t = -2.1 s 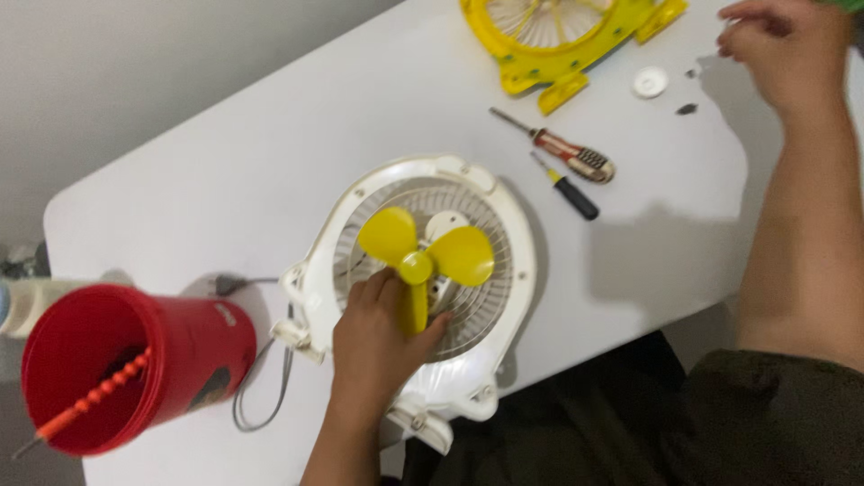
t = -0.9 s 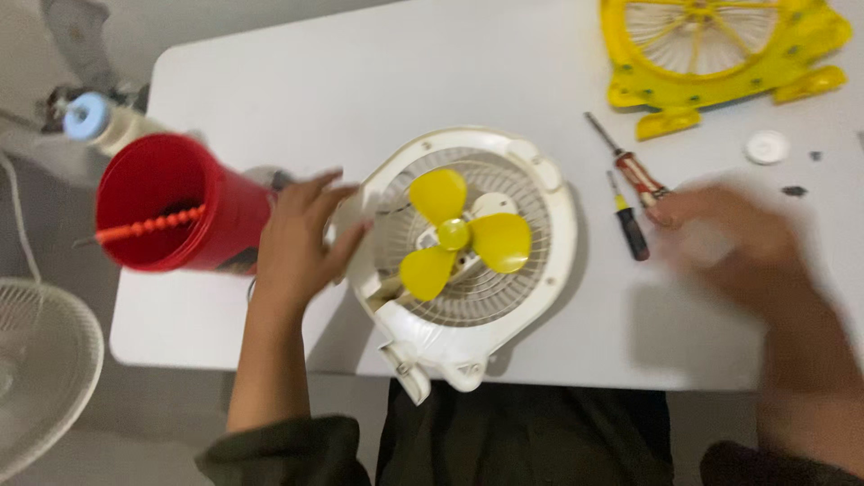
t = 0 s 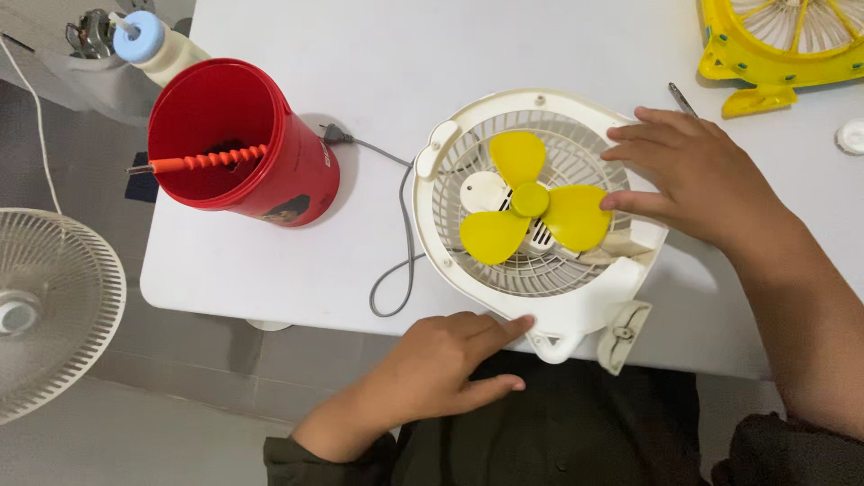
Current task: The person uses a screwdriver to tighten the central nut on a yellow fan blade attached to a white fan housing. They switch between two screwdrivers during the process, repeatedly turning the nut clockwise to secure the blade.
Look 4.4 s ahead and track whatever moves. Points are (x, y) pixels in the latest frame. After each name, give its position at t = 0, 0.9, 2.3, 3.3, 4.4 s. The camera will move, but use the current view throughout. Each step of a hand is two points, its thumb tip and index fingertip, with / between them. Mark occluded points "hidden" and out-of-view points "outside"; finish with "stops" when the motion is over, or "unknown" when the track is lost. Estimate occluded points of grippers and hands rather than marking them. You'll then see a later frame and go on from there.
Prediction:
white fan housing with yellow blade: (536, 219) (553, 219) stops
screwdriver with American flag handle: (684, 105) (727, 143) (726, 219) (722, 262) (637, 266)
left hand: (514, 389)/(528, 323) (481, 219)/(511, 191) (518, 266)/(522, 175) (533, 241)/(560, 189) (503, 250)/(542, 189)
right hand: (606, 212)/(611, 160) (728, 174)/(753, 133) (749, 243)/(784, 212) (740, 275)/(783, 240) (619, 284)/(698, 253)

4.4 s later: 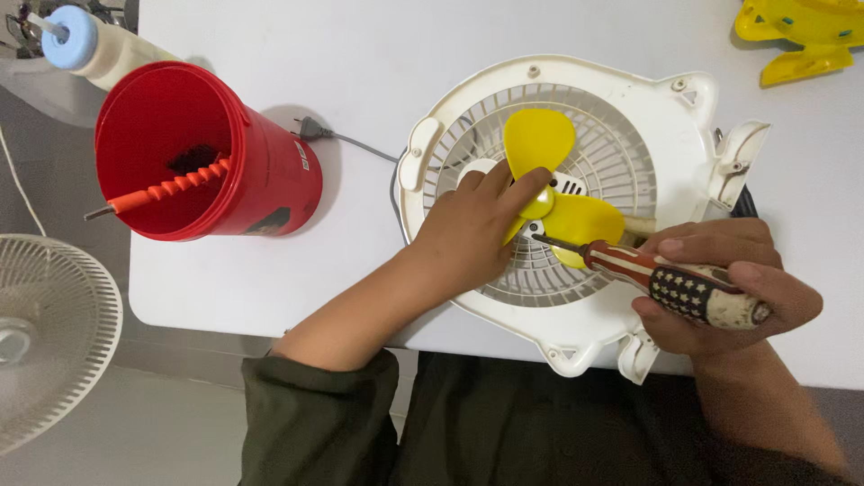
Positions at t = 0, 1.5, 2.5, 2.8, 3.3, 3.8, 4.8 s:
white fan housing with yellow blade: (556, 212) (559, 192) stops
screwdriver with American flag handle: (648, 275) (584, 218) (590, 191) (594, 185) (598, 179) stops
left hand: (498, 247)/(540, 178) (526, 226)/(548, 158) (525, 224)/(545, 160) stops
right hand: (627, 292)/(721, 266) (572, 249)/(591, 227) (574, 219)/(619, 155) (555, 210)/(625, 140) (555, 203)/(634, 123) (561, 198)/(627, 125) (569, 198)/(632, 113)

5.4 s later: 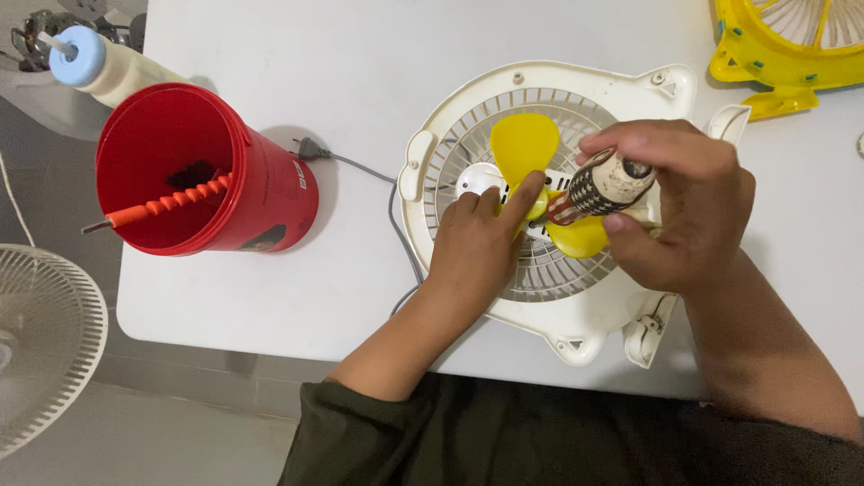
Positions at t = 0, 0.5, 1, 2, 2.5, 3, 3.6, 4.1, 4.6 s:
screwdriver with American flag handle: (591, 190) (588, 199) (587, 210) (585, 199) (591, 200) (594, 205) (605, 195) (667, 186) outside
right hand: (582, 210)/(630, 144) (551, 228)/(616, 155) (545, 235)/(607, 155) (576, 217)/(611, 161) (551, 221)/(619, 141) (558, 216)/(623, 151) (570, 205)/(647, 136) (658, 199)/(748, 135) outside

